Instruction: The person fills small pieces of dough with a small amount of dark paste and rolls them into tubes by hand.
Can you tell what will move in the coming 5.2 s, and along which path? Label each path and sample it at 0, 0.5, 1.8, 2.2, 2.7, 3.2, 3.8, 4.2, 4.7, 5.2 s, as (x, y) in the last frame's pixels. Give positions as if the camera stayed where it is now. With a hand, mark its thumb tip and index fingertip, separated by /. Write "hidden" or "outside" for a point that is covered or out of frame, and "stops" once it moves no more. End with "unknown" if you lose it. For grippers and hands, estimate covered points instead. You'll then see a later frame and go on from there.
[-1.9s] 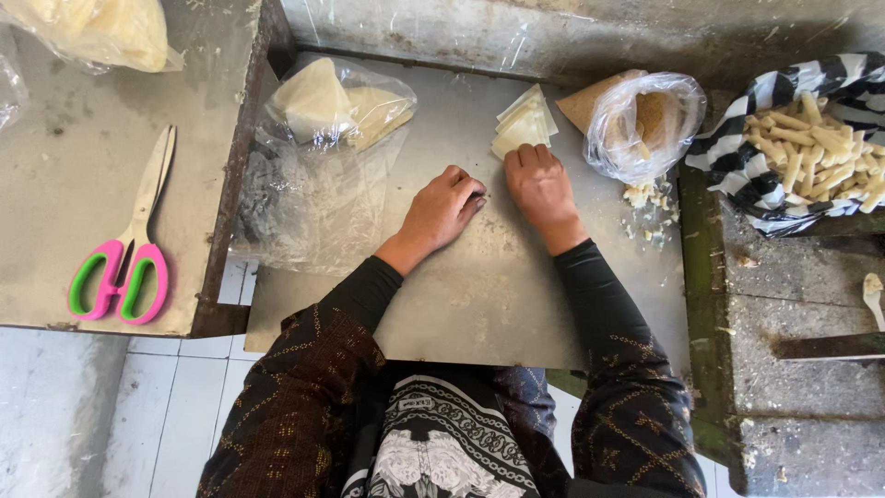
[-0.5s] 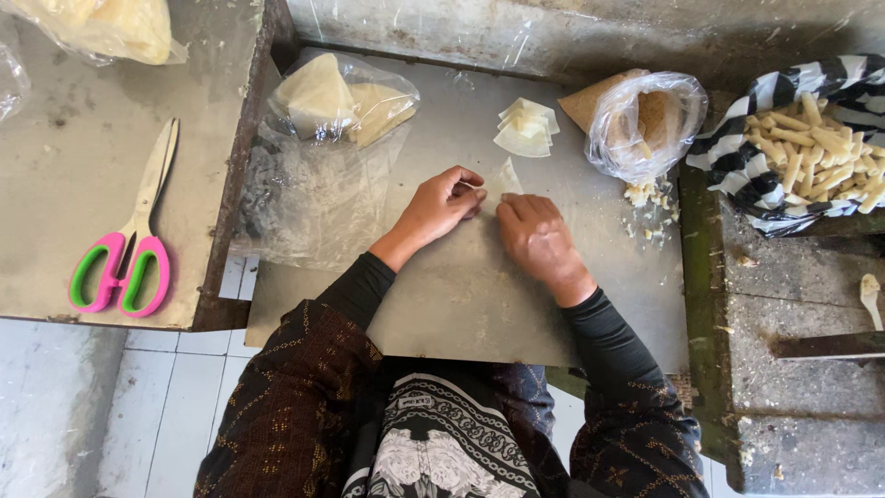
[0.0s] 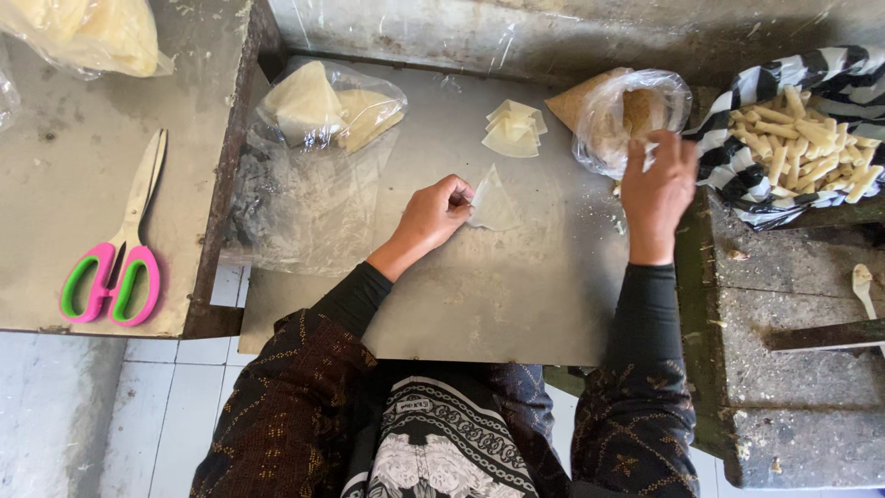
small cream plastic spoon: (638, 125) (654, 107) (575, 159) (501, 209) (495, 210) (494, 210) (667, 133) (631, 136) stops
right hand: (641, 145)/(653, 143) (665, 136)/(668, 114) (614, 173)/(605, 163) (538, 210)/(528, 203) (536, 218)/(523, 213) (535, 223)/(519, 212) (693, 160)/(692, 156) (556, 213)/(559, 190) (508, 229)/(501, 219) (495, 219)/(491, 206)

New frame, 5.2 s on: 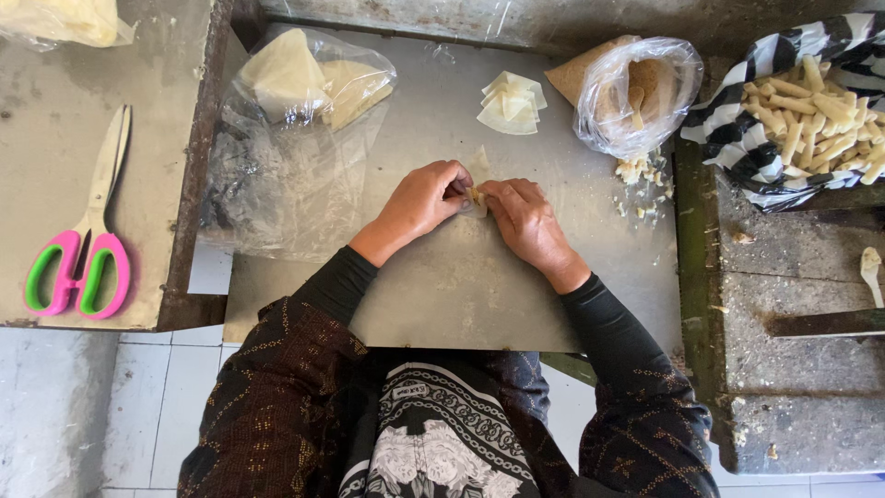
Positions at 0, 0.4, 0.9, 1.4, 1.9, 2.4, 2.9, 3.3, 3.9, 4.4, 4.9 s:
thin triangular dough wrapper: (477, 191) (475, 185) (474, 186) (475, 191) (473, 190) (473, 185) (474, 176) (471, 171) (470, 190) (461, 172) (461, 163)
left hand: (469, 202)/(463, 186) (465, 203)/(464, 189) (469, 219)/(466, 200) (469, 187)/(465, 177) (466, 195)/(461, 183) (466, 183)/(460, 180) (470, 175)/(460, 173) (463, 168)/(457, 164) (466, 187)/(458, 184) (452, 165)/(447, 160) (448, 162)/(445, 150)
right hand: (491, 202)/(486, 188) (480, 207)/(480, 196) (491, 208)/(485, 200) (484, 189)/(483, 180) (477, 199)/(479, 190) (477, 193)/(481, 187) (478, 181)/(481, 180) (481, 179)/(483, 176) (481, 192)/(481, 190) (453, 193)/(466, 142) (472, 165)/(475, 155)

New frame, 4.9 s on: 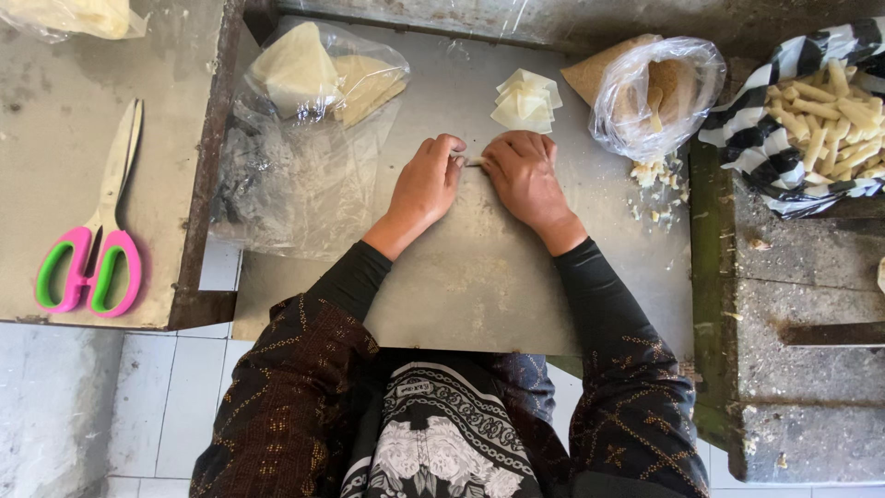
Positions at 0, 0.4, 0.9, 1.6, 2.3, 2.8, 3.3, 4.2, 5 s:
thin triangular dough wrapper: hidden hidden hidden hidden (523, 96) (524, 96) (530, 85) (513, 146) (486, 196)
left hand: (460, 160)/(457, 148) (452, 159)/(450, 152) (460, 164)/(456, 157) (463, 166)/(459, 159) (464, 166)/(459, 159) (465, 164)/(461, 158) (512, 145)/(499, 111) (503, 161)/(499, 147) (469, 194)/(462, 190)
right hand: (484, 164)/(487, 153) (749, 104)/(736, 99) (595, 142)/(583, 127) (556, 114)/(543, 80) (540, 115)/(526, 108) (527, 117)/(529, 107) (546, 78)/(550, 78) (531, 122)/(535, 118) (499, 156)/(504, 155)

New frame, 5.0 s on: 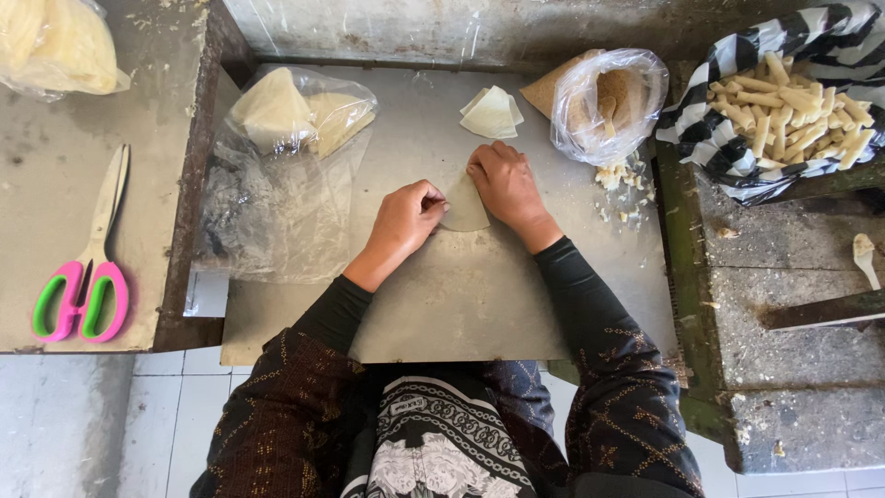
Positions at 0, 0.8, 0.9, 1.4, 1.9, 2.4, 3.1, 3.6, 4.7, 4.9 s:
small cream plastic spoon: (607, 116) (609, 116) (608, 114) (634, 100) (639, 102) (494, 194) (474, 209) (473, 208) (597, 126) (597, 126)
right hand: (471, 167)/(476, 165) (596, 130)/(613, 120) (605, 131)/(616, 118) (630, 121)/(628, 131) (673, 123)/(662, 125) (536, 196)/(530, 195) (514, 211)/(512, 207) (513, 213)/(509, 205) (521, 217)/(520, 195) (493, 231)/(486, 217)

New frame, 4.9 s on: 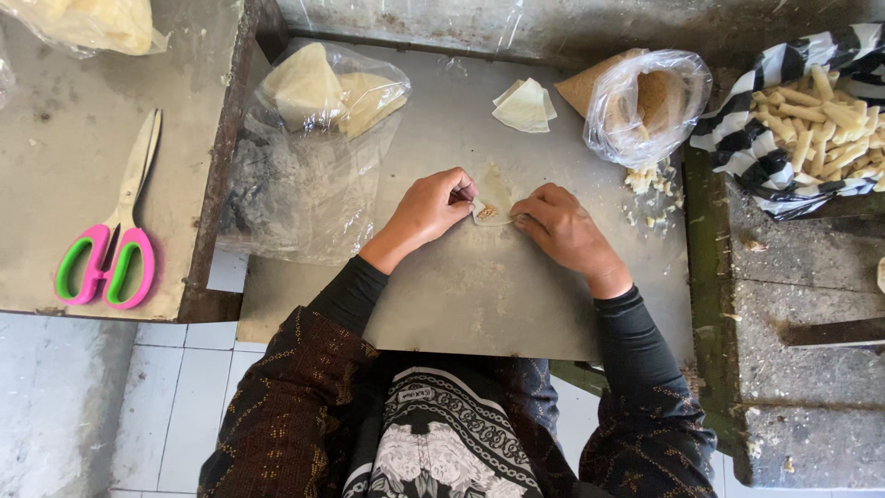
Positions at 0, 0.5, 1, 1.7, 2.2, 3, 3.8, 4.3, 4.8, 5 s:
left hand: (472, 204)/(468, 193) (471, 205)/(468, 195) (476, 209)/(473, 196) (477, 216)/(476, 205) (480, 220)/(476, 208) (484, 203)/(477, 191) (485, 203)/(477, 194) (480, 199)/(474, 195) (482, 201)/(474, 195) (480, 191)/(473, 187)
right hand: (519, 223)/(513, 209) (516, 211)/(510, 202) (498, 211)/(495, 201) (496, 227)/(490, 209) (493, 218)/(493, 204) (499, 208)/(498, 198) (494, 209)/(497, 204) (496, 206)/(498, 200) (502, 205)/(503, 197) (501, 197)/(502, 191)

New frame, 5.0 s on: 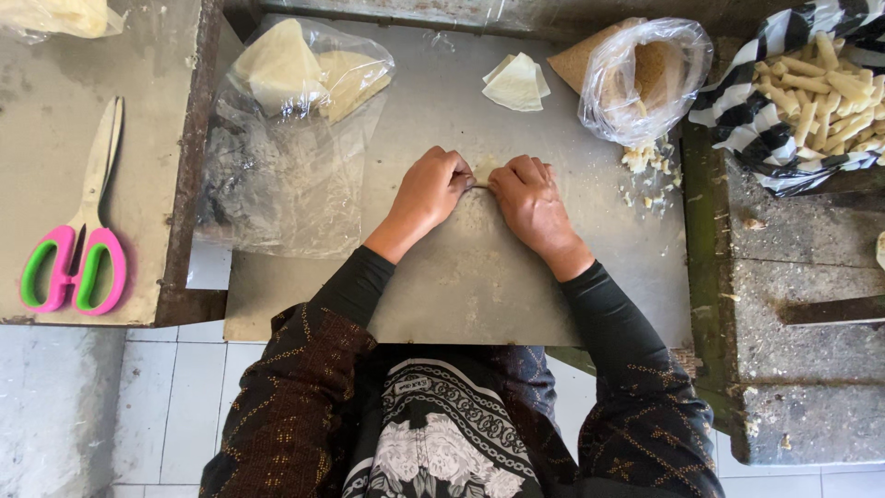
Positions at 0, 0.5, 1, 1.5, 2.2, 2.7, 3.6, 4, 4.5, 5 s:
thin triangular dough wrapper: hidden hidden hidden hidden hidden (513, 84) (510, 80) (525, 68) (492, 156) (492, 175)
left hand: (472, 180)/(464, 176) (474, 179)/(465, 172) (470, 176)/(464, 170) (472, 163)/(466, 160) (472, 158)/(464, 157) (473, 162)/(464, 161) (470, 165)/(462, 161) (468, 165)/(460, 161) (462, 160)/(457, 157) (472, 183)/(463, 169)
right hand: (493, 186)/(494, 180) (491, 179)/(494, 175) (483, 205)/(489, 167) (481, 188)/(492, 136) (628, 132)/(616, 139) (690, 89)/(694, 81) (518, 109)/(518, 108) (541, 86)/(542, 90) (505, 189)/(500, 185) (605, 125)/(604, 133)

